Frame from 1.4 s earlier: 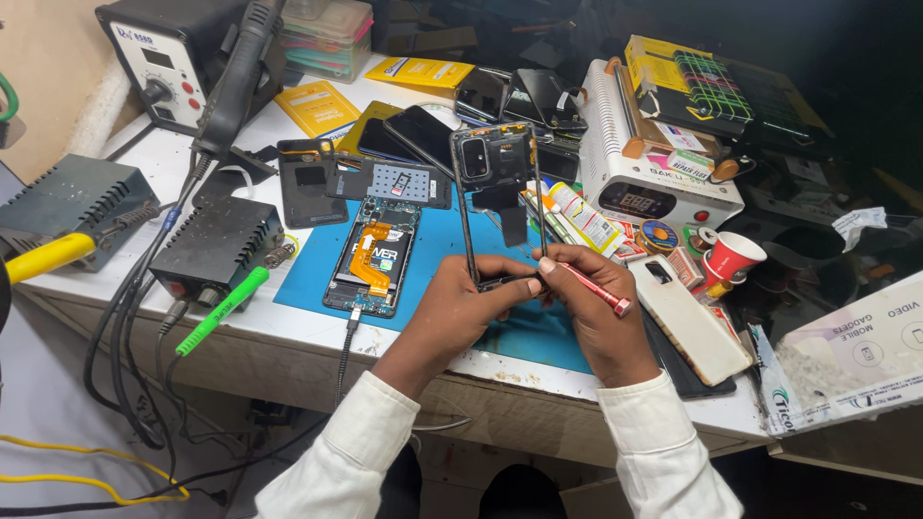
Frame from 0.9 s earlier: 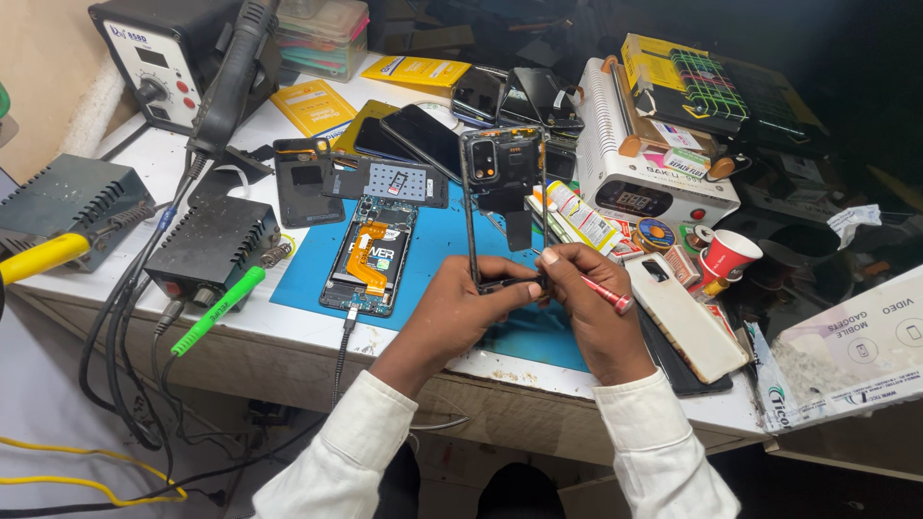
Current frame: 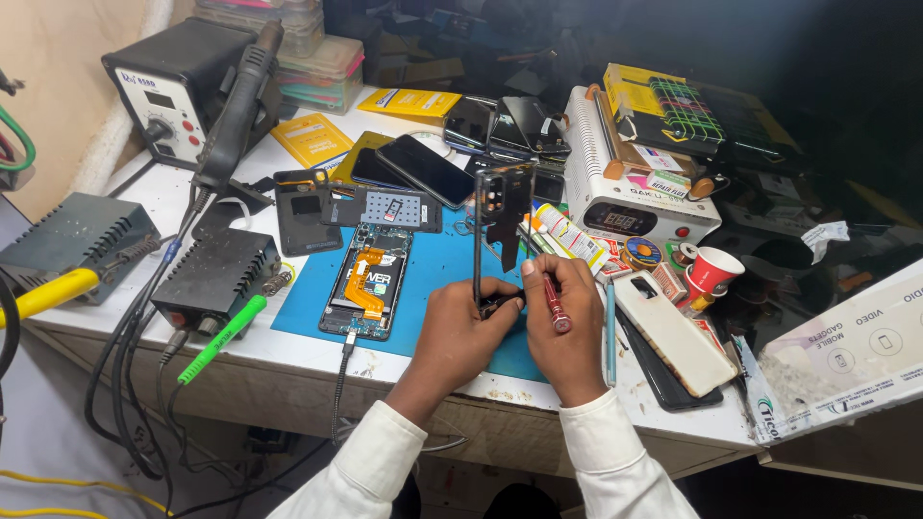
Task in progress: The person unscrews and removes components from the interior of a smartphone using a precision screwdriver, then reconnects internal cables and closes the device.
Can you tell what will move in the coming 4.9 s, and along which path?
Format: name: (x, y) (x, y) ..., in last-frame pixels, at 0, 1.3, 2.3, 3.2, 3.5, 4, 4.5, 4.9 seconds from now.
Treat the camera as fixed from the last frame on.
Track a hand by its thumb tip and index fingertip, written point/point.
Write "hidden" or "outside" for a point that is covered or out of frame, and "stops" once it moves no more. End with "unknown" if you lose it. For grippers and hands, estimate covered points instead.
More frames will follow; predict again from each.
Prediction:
black phone midframe with camera cover: (502, 231) (473, 265) (487, 282) (391, 280) (385, 267) (402, 250) (417, 246) (457, 274)
opened smartphone with orange flex cable: (368, 280) (368, 280) (391, 272) (398, 289) (393, 282) (409, 253) (429, 256) (464, 286)
red precision screwdriver: (552, 300) (538, 298) (500, 285) stops
left hand: (516, 304)/(514, 296) (491, 291)/(445, 246) (412, 285)/(356, 246) (335, 244)/(404, 232) (329, 236)/(398, 218) (370, 227)/(417, 234) (391, 228)/(419, 226) (406, 236)/(427, 229)
right hand: (525, 265)/(534, 269) (557, 297)/(534, 261) (484, 349)/(487, 320) (417, 364)/(406, 328) (422, 357)/(405, 326) (411, 301)/(404, 255) (436, 277)/(419, 241) (458, 266)/(440, 244)

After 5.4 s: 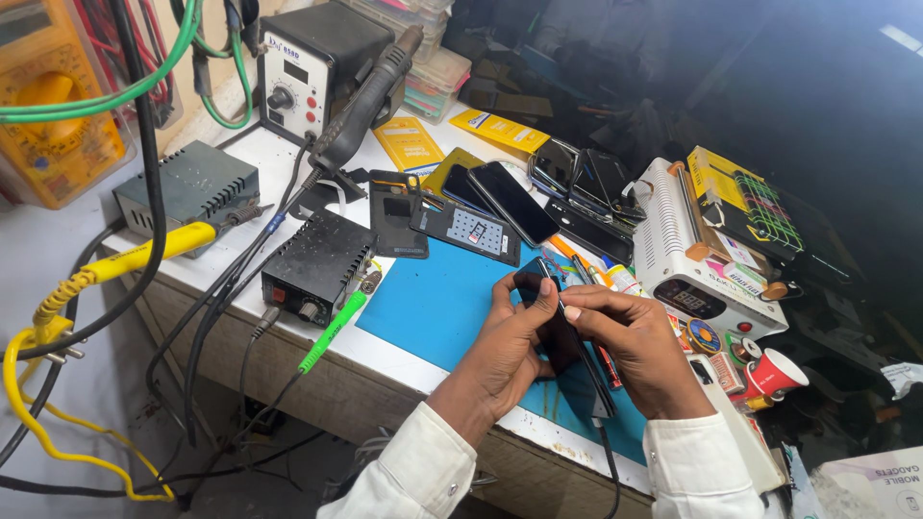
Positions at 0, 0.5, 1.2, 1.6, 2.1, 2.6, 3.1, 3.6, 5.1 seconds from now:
black phone midframe with camera cover: (577, 329) (578, 325) (575, 325) (559, 339) (546, 336) hidden hidden hidden hidden
opened smartphone with orange flex cable: (565, 340) (565, 337) (561, 335) (552, 341) (542, 335) (551, 333) (588, 332) (578, 335) (637, 354)
black charging cable with silver plug: (610, 458) (610, 458) (610, 458) outside (741, 485) (698, 445) (795, 434) (801, 426) outside
left hand: (545, 281)/(535, 275) (543, 279)/(524, 278) (552, 294)/(518, 277) (553, 296)/(521, 277) (536, 291)/(500, 274) (532, 281)/(516, 276) (543, 297)/(523, 263) (545, 310)/(543, 294) (628, 347)/(654, 326)
right hand: (575, 320)/(563, 301) (576, 307)/(561, 298) (615, 341)/(599, 323) (601, 433)/(586, 432) (612, 427)/(639, 451) (593, 386)/(611, 421) (634, 380)/(677, 414) (630, 370)/(659, 399) (666, 350)/(703, 389)

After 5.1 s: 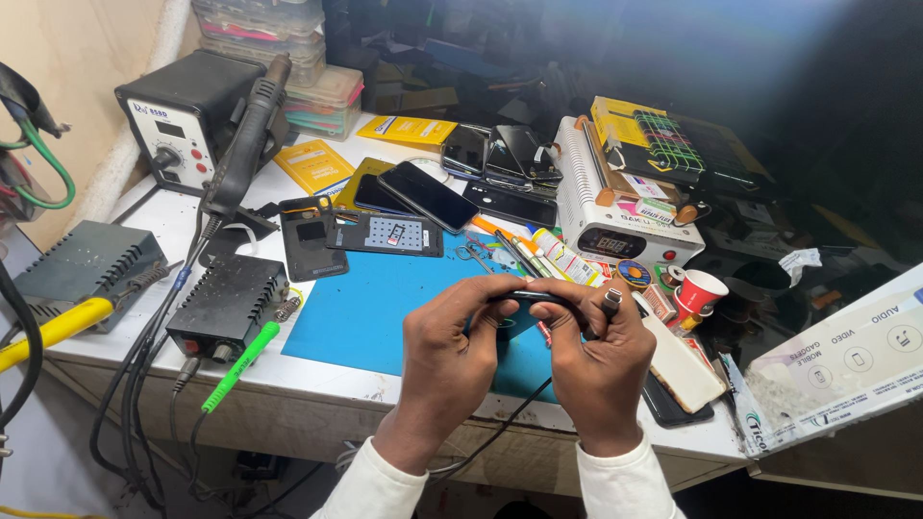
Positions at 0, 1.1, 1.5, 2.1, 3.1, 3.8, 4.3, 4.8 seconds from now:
opened smartphone with orange flex cable: (516, 307) (467, 298) (452, 294) (431, 341) (435, 328) (438, 318) (436, 330) (443, 330)
black charging cable with silver plug: (609, 310) (574, 337) (583, 348) (545, 384) (521, 378) (577, 355) (552, 359) (564, 331)
left hand: (502, 302)/(515, 278) (411, 271)/(412, 251) (368, 276)/(367, 256) (351, 269)/(389, 280) (366, 283)/(397, 300) (417, 275)/(418, 262) (433, 295)/(435, 292) (472, 305)/(469, 290)
right hand: (549, 297)/(582, 322) (525, 336)/(561, 354) (507, 355)/(559, 360) (496, 366)/(533, 394) (489, 344)/(504, 363) (512, 365)/(559, 376) (490, 349)/(535, 379) (499, 334)/(543, 350)

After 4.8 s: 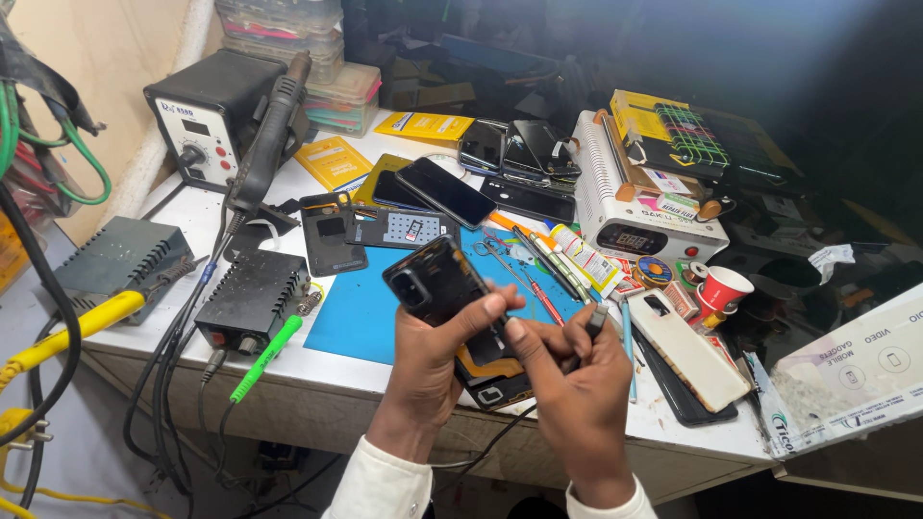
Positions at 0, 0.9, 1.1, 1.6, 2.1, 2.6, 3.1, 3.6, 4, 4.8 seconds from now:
black phone midframe with camera cover: (461, 317) (440, 311) (442, 312) (440, 319) (469, 325) (485, 327) (488, 332) (491, 328) (494, 326) hidden
opened smartphone with orange flex cable: (464, 326) (441, 318) (443, 319) (442, 326) (472, 330) (486, 333) (489, 336) (492, 331) (495, 330) (504, 293)
red precision screwdriver: (542, 297) (542, 297) (542, 297) (542, 297) (542, 297) (542, 297) (562, 292) (612, 250) (511, 240) (547, 285)
black charging cable with silver plug: (591, 329) (520, 365) (518, 365) (517, 373) (608, 409) stops
left hand: (494, 301)/(490, 286) (342, 271)/(401, 237) (345, 275)/(404, 241) (338, 279)/(399, 252) (364, 277)/(412, 254) (465, 367)/(442, 263) (466, 358)/(441, 266) (470, 358)/(442, 267) (472, 356)/(445, 277) (443, 285)/(428, 267)
right hand: (520, 330)/(565, 347) (528, 385)/(528, 362) (523, 389)/(525, 364) (516, 390)/(518, 370) (487, 382)/(509, 316) (508, 378)/(531, 316) (575, 316)/(586, 302) (646, 231)/(630, 236) (498, 258)/(493, 244) (544, 303)/(545, 297)

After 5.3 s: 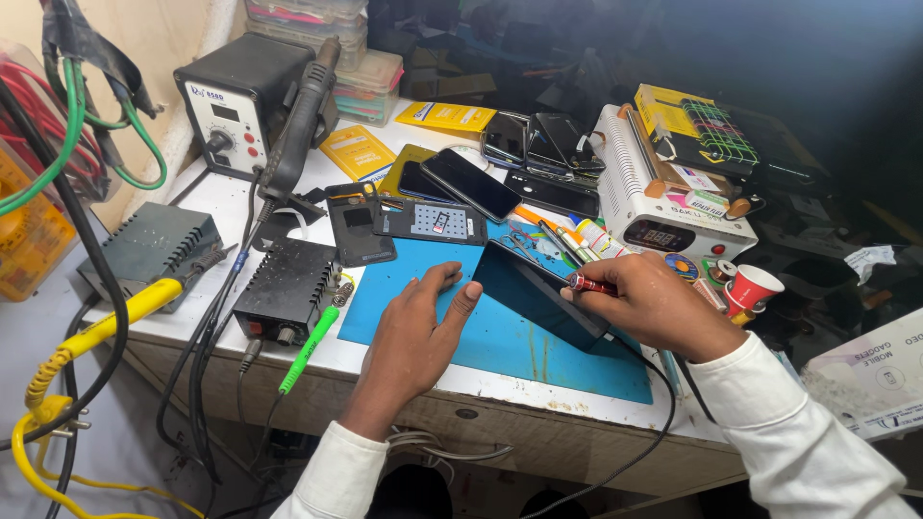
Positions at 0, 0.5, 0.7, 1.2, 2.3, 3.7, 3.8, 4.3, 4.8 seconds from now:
opened smartphone with orange flex cable: (538, 294) (533, 293) (534, 295) (530, 299) (531, 299) (514, 320) (514, 323) (512, 336) (510, 334)
red precision screwdriver: (588, 284) (582, 293) (587, 299) (593, 316) (598, 296) (584, 366) (585, 385) (576, 363) (480, 247)
left hand: (479, 283)/(458, 268) (483, 289)/(454, 275) (482, 291)/(453, 278) (480, 288)/(452, 276) (462, 297)/(453, 275) (461, 302)/(455, 278) (458, 310)/(458, 278) (490, 355)/(475, 290) (493, 353)/(471, 289)
right hand: (570, 294)/(577, 297) (584, 294)/(569, 280) (580, 302)/(569, 280) (569, 315)/(569, 301) (573, 297)/(567, 310) (575, 353)/(560, 322) (574, 367)/(559, 334) (571, 363)/(549, 334) (482, 253)/(482, 246)

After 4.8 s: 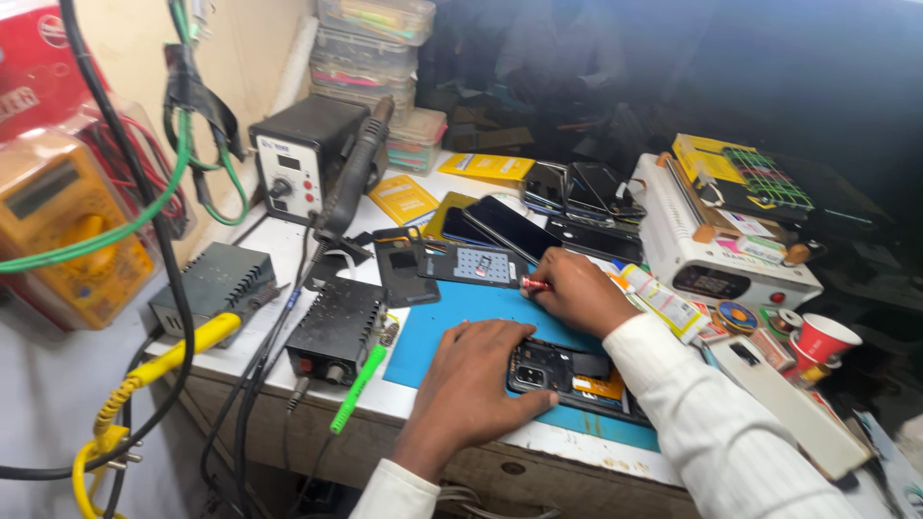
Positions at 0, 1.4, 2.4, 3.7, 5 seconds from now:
red precision screwdriver: (535, 285) (577, 361) (617, 322) (588, 339) (582, 338)
left hand: (551, 399)/(525, 330) (548, 406)/(535, 352) (530, 401)/(528, 351) stops
right hand: (531, 294)/(530, 286) (571, 377)/(571, 366) (622, 318)/(664, 290) (579, 335)/(620, 311) (574, 339)/(607, 314)

